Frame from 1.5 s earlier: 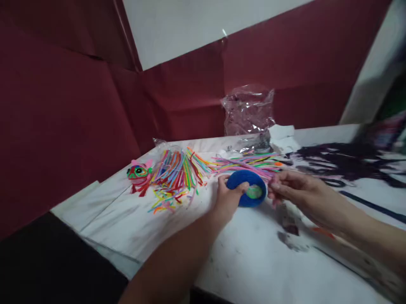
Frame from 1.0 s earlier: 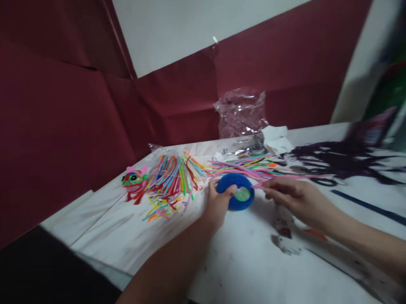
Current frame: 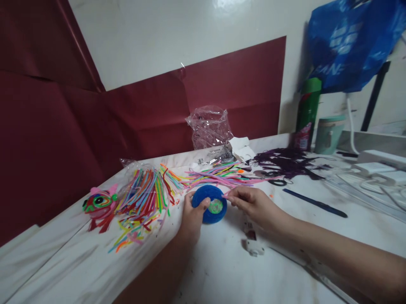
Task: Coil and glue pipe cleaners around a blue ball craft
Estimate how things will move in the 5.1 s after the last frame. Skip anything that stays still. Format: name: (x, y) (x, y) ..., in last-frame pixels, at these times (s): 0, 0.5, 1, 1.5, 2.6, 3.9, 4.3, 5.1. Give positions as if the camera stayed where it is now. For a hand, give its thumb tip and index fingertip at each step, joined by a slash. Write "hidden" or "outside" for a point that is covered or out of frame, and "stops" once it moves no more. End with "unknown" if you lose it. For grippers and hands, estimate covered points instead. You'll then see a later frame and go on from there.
pink pipe cleaner: (225, 197) (223, 230) (221, 243) (222, 253) hidden hidden hidden hidden
left hand: (207, 198)/(198, 193) (207, 197)/(197, 193) (207, 198)/(197, 193) (214, 204)/(201, 194) (208, 197)/(201, 196) (210, 203)/(205, 195) stops
right hand: (227, 196)/(232, 205) (226, 228)/(222, 238) (221, 243)/(227, 249) (219, 255)/(228, 258) (213, 177)/(213, 173) (218, 160)/(219, 160) (217, 184)/(216, 185) (210, 173)/(208, 169)

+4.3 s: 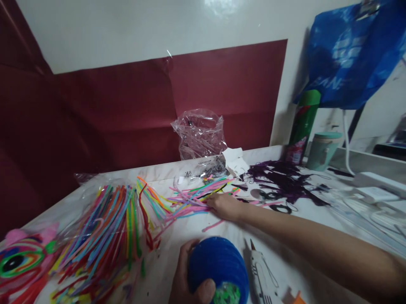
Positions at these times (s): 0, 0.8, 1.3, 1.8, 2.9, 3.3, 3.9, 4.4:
blue ball craft with green center: (218, 274) (219, 275) (220, 277) (221, 278) (218, 274) (211, 267) (209, 262) (209, 266)
blue pipe cleaner: hidden hidden hidden hidden hidden (203, 181) (258, 244) (271, 270)
bunch of mostly pink pipe cleaners: (203, 200) (205, 202) (207, 197) (206, 190) (211, 207) stops
left hand: (209, 275)/(200, 243) (211, 278)/(203, 244) (214, 283)/(201, 245) (215, 287)/(204, 245) (210, 272)/(200, 243) (198, 260)/(193, 236) (200, 254)/(195, 237) (200, 258)/(193, 242)
right hand: (211, 211)/(209, 212) (201, 193)/(199, 187) (203, 186)/(203, 181) (206, 182)/(205, 178) (204, 189)/(204, 185) (202, 185)/(201, 181) (241, 236)/(242, 231) (285, 238)/(281, 237)

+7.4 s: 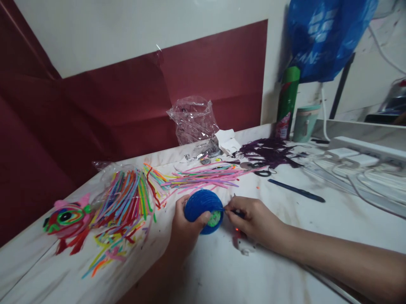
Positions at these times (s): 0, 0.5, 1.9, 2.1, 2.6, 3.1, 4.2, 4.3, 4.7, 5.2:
blue pipe cleaner: (228, 209) (231, 215) (221, 209) (221, 207) (220, 208) (229, 205) (229, 207) (230, 206) (228, 205) (226, 201)
left hand: (206, 212)/(190, 198) (208, 211)/(191, 198) (209, 211)/(194, 198) (209, 212)/(194, 198) (208, 209)/(193, 198) (201, 205)/(189, 198) (208, 208)/(195, 197) stops
right hand: (230, 212)/(228, 220) (228, 215)/(230, 227) (226, 226)/(216, 213) (231, 213)/(217, 209) (224, 224)/(215, 214) (226, 207)/(222, 206) (228, 208)/(224, 212) (228, 208)/(223, 209) (229, 205)/(225, 208) (231, 201)/(230, 210)

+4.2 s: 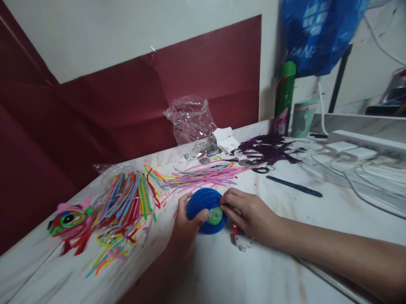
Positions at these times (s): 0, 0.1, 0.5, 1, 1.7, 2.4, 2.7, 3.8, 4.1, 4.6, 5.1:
blue ball craft with green center: (207, 211) (207, 211) (206, 209) (205, 210) (193, 204) stops
blue pipe cleaner: (225, 205) (225, 203) (224, 202) (222, 199) (245, 189) stops
white hot glue gun: (239, 237) (239, 237) (239, 237) (239, 237) (239, 237) (233, 196) (225, 211) (229, 212) (232, 208) stops
left hand: (205, 207)/(193, 196) (207, 210)/(193, 196) (206, 209)/(193, 196) (205, 209)/(192, 196) (193, 202)/(183, 193) (190, 200)/(180, 190) (192, 204)/(181, 192) stops
right hand: (224, 206)/(221, 210) (225, 206)/(220, 207) (225, 203)/(221, 206) (227, 199)/(226, 208) (238, 181)/(243, 190) (244, 214)/(238, 216) (235, 224)/(233, 230) (242, 227)/(236, 234) (242, 220)/(241, 233) (241, 220)/(240, 231) (241, 219)/(238, 228)

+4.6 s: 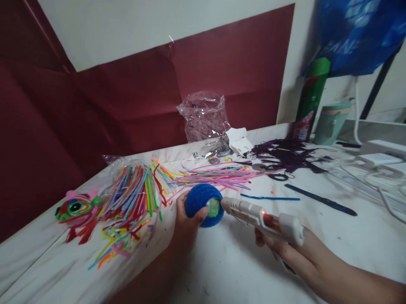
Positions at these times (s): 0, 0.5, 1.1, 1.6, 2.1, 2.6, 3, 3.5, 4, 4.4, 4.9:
white hot glue gun: (264, 219) (264, 219) (265, 224) (262, 229) (261, 230) (261, 230) (261, 229) (263, 226) (265, 221) stops
right hand: (264, 232)/(261, 245) (265, 232)/(260, 242) (265, 242)/(261, 252) (267, 248)/(266, 257) (265, 251)/(259, 250) (264, 249)/(257, 248) (265, 251)/(260, 252) (266, 242)/(263, 250) (269, 239)/(267, 251) stops

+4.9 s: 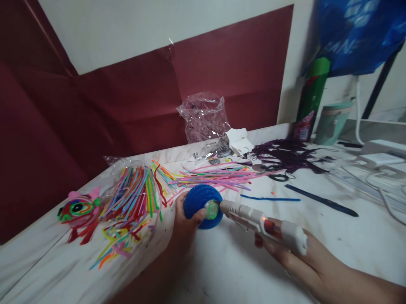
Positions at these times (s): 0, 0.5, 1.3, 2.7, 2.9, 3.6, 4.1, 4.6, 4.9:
blue ball craft with green center: (204, 207) (202, 204) (193, 198) (202, 205) (203, 207) (208, 211) stops
blue pipe cleaner: (270, 198) (270, 198) (270, 198) (221, 201) (224, 208) (225, 205) (231, 209) stops
white hot glue gun: (264, 224) (267, 225) (240, 244) (235, 255) stops
left hand: (203, 208)/(190, 193) (199, 204)/(188, 192) (188, 195)/(180, 189) (201, 207)/(189, 192) (204, 208)/(190, 192) (211, 214)/(196, 195) stops
right hand: (269, 239)/(264, 251) (270, 243)/(269, 254) (258, 271)/(254, 251) (221, 201)/(225, 208) (225, 206)/(227, 215) (225, 210)/(229, 218) (223, 210)/(227, 216) (226, 212)/(228, 218) (226, 214)/(229, 220)

